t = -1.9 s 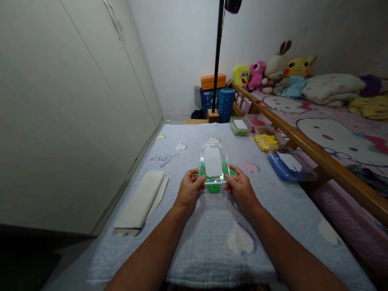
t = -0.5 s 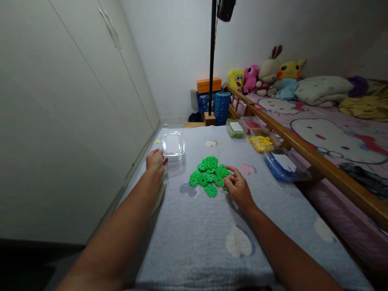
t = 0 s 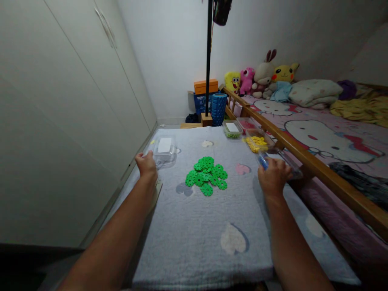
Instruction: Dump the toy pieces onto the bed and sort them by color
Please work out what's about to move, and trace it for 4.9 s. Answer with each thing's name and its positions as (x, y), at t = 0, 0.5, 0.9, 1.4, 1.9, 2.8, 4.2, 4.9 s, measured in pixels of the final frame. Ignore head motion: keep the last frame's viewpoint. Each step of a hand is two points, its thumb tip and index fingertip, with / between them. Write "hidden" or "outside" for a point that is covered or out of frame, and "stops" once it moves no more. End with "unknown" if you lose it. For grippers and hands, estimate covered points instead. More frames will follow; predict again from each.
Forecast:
clear plastic tub: (280, 166) (276, 166) (243, 165) (228, 168) (228, 172) (225, 180) (225, 181) (208, 183)
clear lid with torn white label: (278, 159) (276, 160) (243, 160) (229, 162) (228, 166) (225, 175) (225, 177) (208, 179)
blue toy pieces: (264, 162) (266, 164) (236, 164) (225, 168) (227, 175) (222, 183) (221, 183) (206, 186)
right hand: (262, 166)/(264, 159) (272, 169)/(270, 165) (237, 172)/(234, 168) (227, 173)/(229, 169) (241, 166)/(242, 165) (237, 164)/(239, 161) (241, 161)/(241, 165) (223, 161)/(225, 162)

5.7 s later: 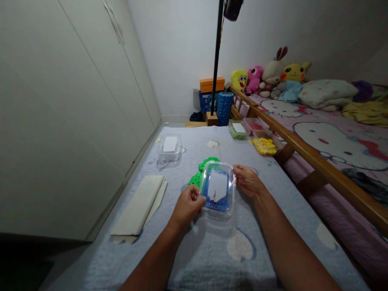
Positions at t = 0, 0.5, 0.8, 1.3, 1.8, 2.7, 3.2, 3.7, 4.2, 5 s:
clear plastic tub: (218, 191) (215, 191) (215, 191) (215, 191) (215, 190) (201, 189) (196, 186) (199, 178) stops
clear lid with torn white label: (218, 187) (215, 187) (215, 186) (215, 186) (214, 186) (199, 184) (195, 183) (199, 170) stops
blue toy pieces: (216, 195) (213, 196) (213, 196) (214, 196) (213, 194) (196, 195) (187, 196) (199, 176) stops
left hand: (208, 196)/(199, 196) (206, 197)/(196, 199) (206, 197)/(196, 200) (208, 197)/(197, 200) (205, 195)/(196, 198) (229, 182)/(222, 175) (224, 185)/(223, 180) (216, 182)/(216, 181) stops
right hand: (231, 169)/(232, 171) (224, 169)/(229, 170) (223, 169)/(227, 169) (223, 169)/(227, 168) (223, 168)/(227, 167) (225, 174)/(227, 174) (225, 179)/(223, 173) (223, 178)/(222, 178) (221, 182)/(219, 188) (217, 183)/(224, 174)

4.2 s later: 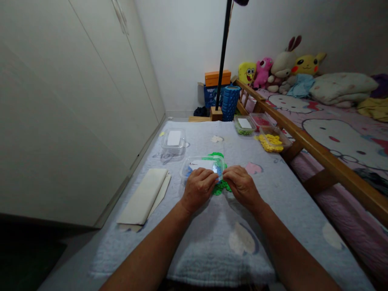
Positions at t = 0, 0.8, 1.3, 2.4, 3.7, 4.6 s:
clear plastic tub: (202, 172) (204, 172) (203, 173) (200, 172) (198, 176) (197, 179)
clear lid with torn white label: (202, 166) (204, 166) (203, 167) (200, 166) (198, 170) (197, 174)
blue toy pieces: (202, 171) (203, 170) (199, 173) (200, 171) (203, 176) (197, 179)
left hand: (217, 180)/(219, 178) (219, 179)/(219, 177) (221, 178)/(220, 180) (217, 179)/(217, 178) (212, 180)/(212, 182) (216, 193)/(215, 192)
right hand: (225, 177)/(223, 183) (221, 177)/(228, 169) (222, 178)/(229, 169) (220, 178)/(219, 175) (216, 181)/(218, 183) (216, 176)/(221, 185)

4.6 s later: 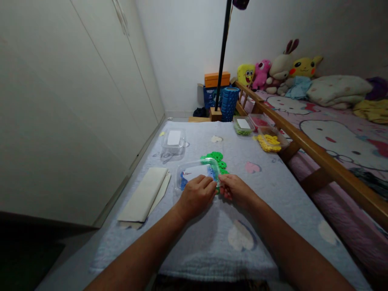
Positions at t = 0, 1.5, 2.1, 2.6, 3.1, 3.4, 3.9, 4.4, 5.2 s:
clear plastic tub: (197, 178) (202, 177) (204, 178) (205, 178) (206, 178) (207, 178) (208, 177) (207, 179) (208, 174)
clear lid with torn white label: (197, 172) (201, 175) (203, 176) (204, 175) (205, 175) (206, 174) (207, 173) (207, 174) (206, 170)
blue toy pieces: (197, 177) (206, 182) (208, 183) (209, 182) (208, 183) (209, 182) (210, 181) (207, 183) (209, 178)
left hand: (216, 191)/(215, 190) (206, 191)/(200, 164) (208, 192)/(201, 164) (209, 191)/(200, 164) (211, 197)/(201, 166) (213, 193)/(203, 168) (211, 188)/(201, 166) (202, 195)/(199, 175) (206, 189)/(197, 185)
right hand: (216, 174)/(220, 184) (220, 180)/(222, 195) (219, 181)/(228, 195) (220, 180)/(226, 195) (226, 187)/(225, 191) (224, 181)/(228, 191) (222, 179)/(227, 178) (228, 177)/(231, 174) (218, 173)/(221, 167)

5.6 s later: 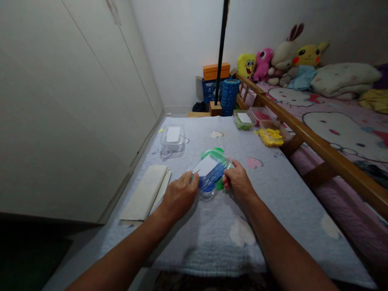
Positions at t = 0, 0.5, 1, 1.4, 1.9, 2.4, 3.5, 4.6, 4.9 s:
clear plastic tub: (213, 177) (212, 174) (213, 175) (214, 176) (231, 156) (231, 147) (204, 157) stops
clear lid with torn white label: (206, 167) (197, 156) (193, 156) (193, 158) (192, 157) (195, 160) (198, 151) (205, 155) (204, 153)
blue toy pieces: (211, 178) (212, 173) (213, 175) (214, 175) (230, 157) (222, 162) (226, 166) stops
left hand: (192, 183)/(197, 179) (186, 170)/(189, 164) (188, 166)/(190, 161) (187, 169)/(189, 161) (183, 170)/(187, 160) (182, 171)/(187, 158) (186, 174)/(193, 161) (198, 169)/(190, 163) (199, 169)/(192, 165)
right hand: (223, 171)/(223, 160) (228, 166)/(238, 154) (213, 191)/(218, 182) (219, 188)/(226, 175) (243, 164)/(241, 153) (244, 164)/(235, 150) (218, 167)/(217, 159) (215, 167)/(219, 163) (216, 167)/(222, 164)

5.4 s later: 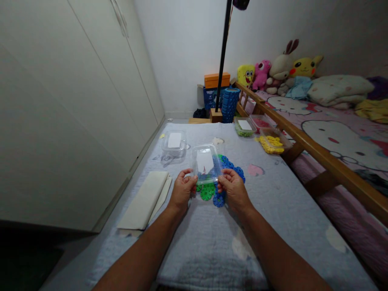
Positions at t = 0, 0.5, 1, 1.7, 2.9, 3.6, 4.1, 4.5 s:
empty clear plastic box with labelled lid: (175, 144) (175, 144) (175, 144) (175, 144) hidden (174, 134) (172, 128) hidden
clear plastic tub: (207, 164) (206, 166) (201, 157) (174, 135) hidden (175, 128) (172, 123) hidden
clear lid with torn white label: (206, 161) (205, 163) (201, 154) (174, 131) hidden (174, 124) (172, 119) hidden
left hand: (199, 176)/(192, 172) (198, 178)/(191, 173) (193, 169)/(186, 164) (163, 137)/(159, 135) unknown

